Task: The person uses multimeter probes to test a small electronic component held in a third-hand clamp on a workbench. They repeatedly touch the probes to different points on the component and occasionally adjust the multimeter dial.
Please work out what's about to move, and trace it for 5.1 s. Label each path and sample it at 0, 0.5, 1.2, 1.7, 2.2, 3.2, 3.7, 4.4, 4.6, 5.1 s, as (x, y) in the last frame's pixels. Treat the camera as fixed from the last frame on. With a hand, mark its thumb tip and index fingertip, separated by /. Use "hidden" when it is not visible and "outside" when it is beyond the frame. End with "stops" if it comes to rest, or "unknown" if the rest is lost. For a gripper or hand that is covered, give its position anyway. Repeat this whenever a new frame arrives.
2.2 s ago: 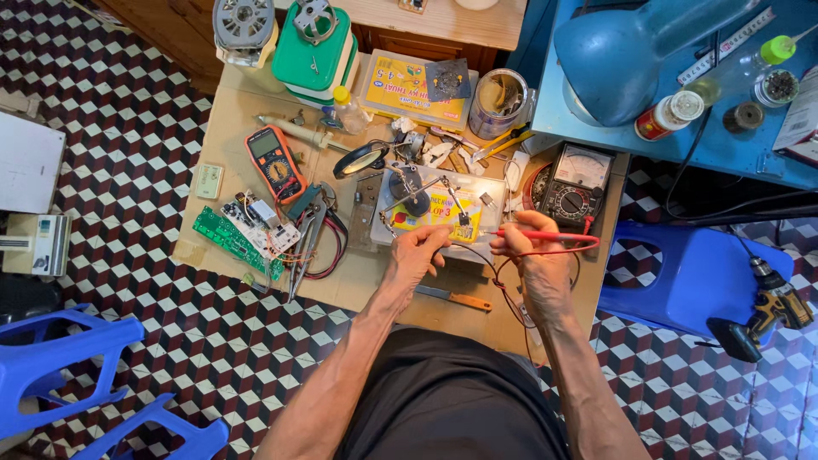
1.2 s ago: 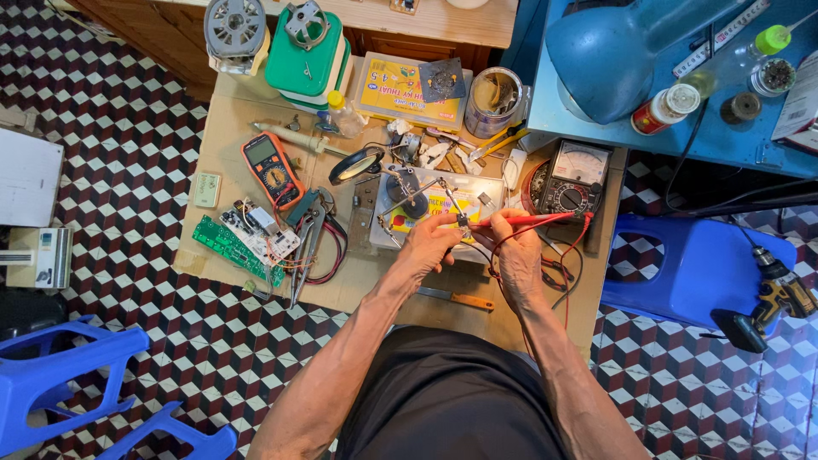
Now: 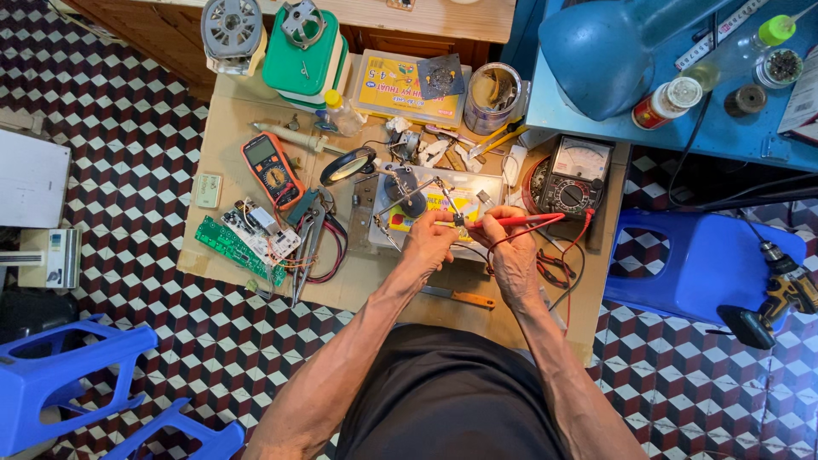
right hand: (490, 219)/(488, 215) (483, 224)/(482, 217) (474, 233)/(473, 226) stops

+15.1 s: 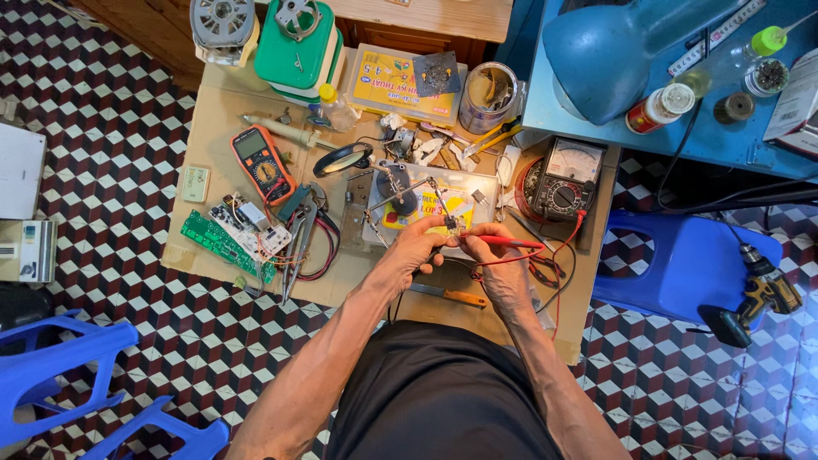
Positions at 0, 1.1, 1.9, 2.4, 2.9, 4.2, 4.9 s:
red multimeter probe: (501, 241) (504, 243) (500, 244) (497, 244) (500, 244) (545, 283) (506, 273)
black multimeter probe: hidden hidden hidden hidden hidden (446, 293) (469, 284)
left hand: (453, 242)/(448, 221) (453, 240)/(448, 221) (454, 241)/(449, 222) (454, 240)/(449, 221) (456, 239)/(451, 219) (447, 263)/(456, 251) (458, 255)/(459, 242)
right hand: (474, 240)/(473, 233) (477, 239)/(477, 232) (472, 242)/(472, 234) (471, 242)/(472, 234) (475, 242)/(475, 233) (560, 274)/(540, 279) (493, 247)/(482, 240)

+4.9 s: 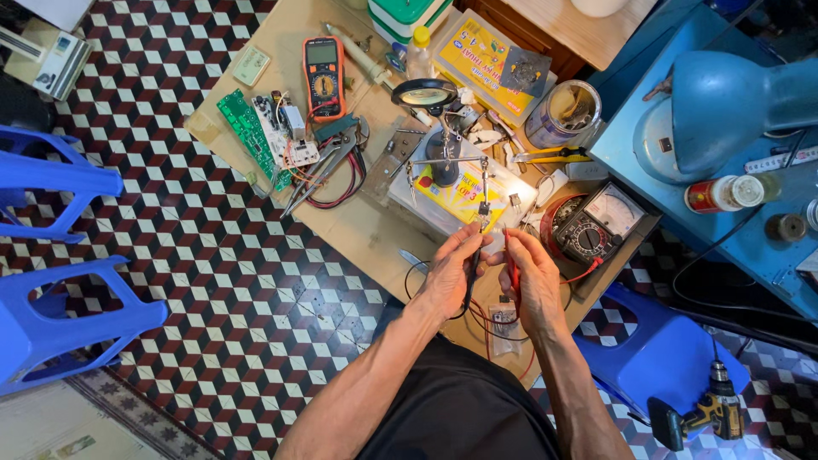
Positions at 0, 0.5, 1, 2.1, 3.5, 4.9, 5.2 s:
red multimeter probe: (514, 272) (509, 271) (510, 270) (509, 269) (504, 267) (498, 260) (497, 260)
right hand: (514, 242)/(504, 233) (507, 241)/(499, 229) (508, 243)/(499, 231) (506, 243)/(495, 231) (500, 243)/(491, 234) (493, 240)/(484, 233) (493, 240)/(484, 233)

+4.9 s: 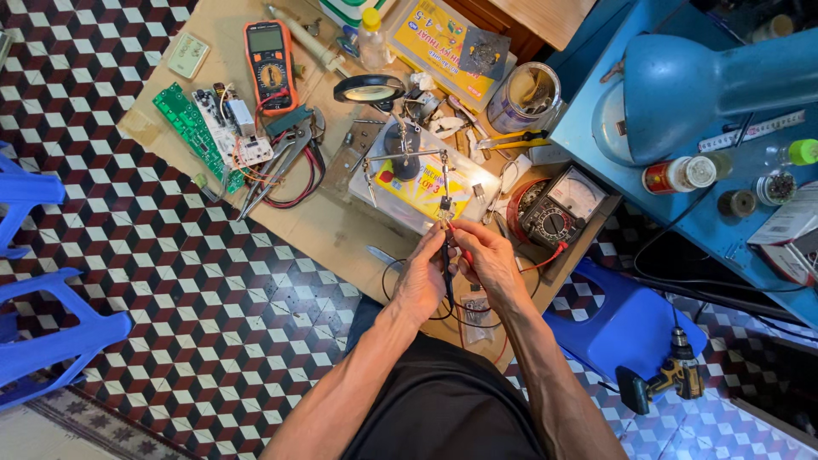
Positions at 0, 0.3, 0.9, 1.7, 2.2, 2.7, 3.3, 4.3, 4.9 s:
red multimeter probe: (465, 253) (464, 253) (467, 255) (466, 256) (463, 256) (464, 256) (467, 267) (375, 255) (317, 235)
black multimeter probe: (445, 262) (444, 262) (444, 262) (442, 263) (436, 262) (430, 266) (430, 281) (368, 275) (308, 252)
left hand: (438, 236)/(442, 224) (437, 235)/(441, 224) (439, 235)/(440, 224) (438, 235)/(439, 225) (434, 234)/(436, 223) (433, 237)/(436, 226) (436, 252)/(442, 244) (255, 115)/(256, 114) (280, 116)/(270, 114)
right hand: (459, 233)/(449, 226) (459, 233)/(450, 226) (460, 233)/(451, 225) (460, 232)/(451, 225) (458, 232)/(448, 222) (458, 232)/(448, 222) (460, 254)/(453, 241) (355, 257)/(358, 259) (300, 232)/(309, 238)

